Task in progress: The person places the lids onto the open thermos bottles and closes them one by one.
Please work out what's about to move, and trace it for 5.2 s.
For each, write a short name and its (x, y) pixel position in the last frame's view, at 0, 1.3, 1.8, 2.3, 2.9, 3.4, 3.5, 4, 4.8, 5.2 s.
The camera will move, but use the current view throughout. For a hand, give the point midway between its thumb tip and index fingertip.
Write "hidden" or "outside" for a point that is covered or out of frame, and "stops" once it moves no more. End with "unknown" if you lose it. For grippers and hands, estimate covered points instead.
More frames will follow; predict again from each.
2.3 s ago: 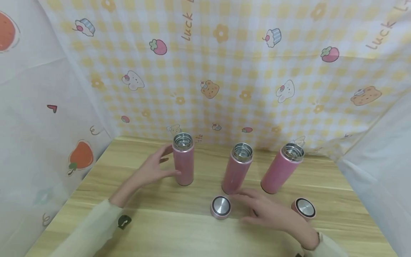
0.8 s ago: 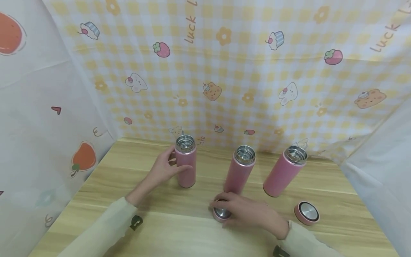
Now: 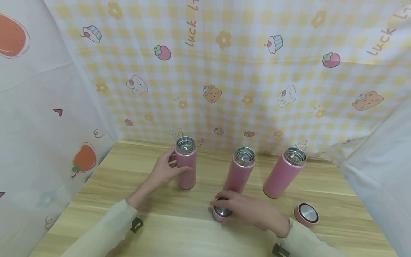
pink thermos lid with steel top: (222, 211) (221, 203) (215, 196) (211, 188) (207, 180) (205, 174) (205, 173) (204, 169) (202, 160) (202, 157)
right hand: (214, 216) (213, 206) (207, 201) (203, 194) (198, 185) (196, 178) (196, 178) (195, 173) (193, 165) (193, 160)

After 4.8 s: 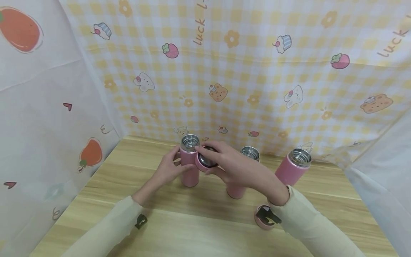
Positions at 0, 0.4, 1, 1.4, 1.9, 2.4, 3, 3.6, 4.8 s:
pink thermos lid with steel top: (207, 158) (207, 155) (206, 148) (203, 144) (197, 138) (193, 134) (189, 138) stops
right hand: (198, 163) (198, 158) (197, 150) (195, 145) (188, 139) (183, 136) (180, 139) (180, 142) (181, 143)

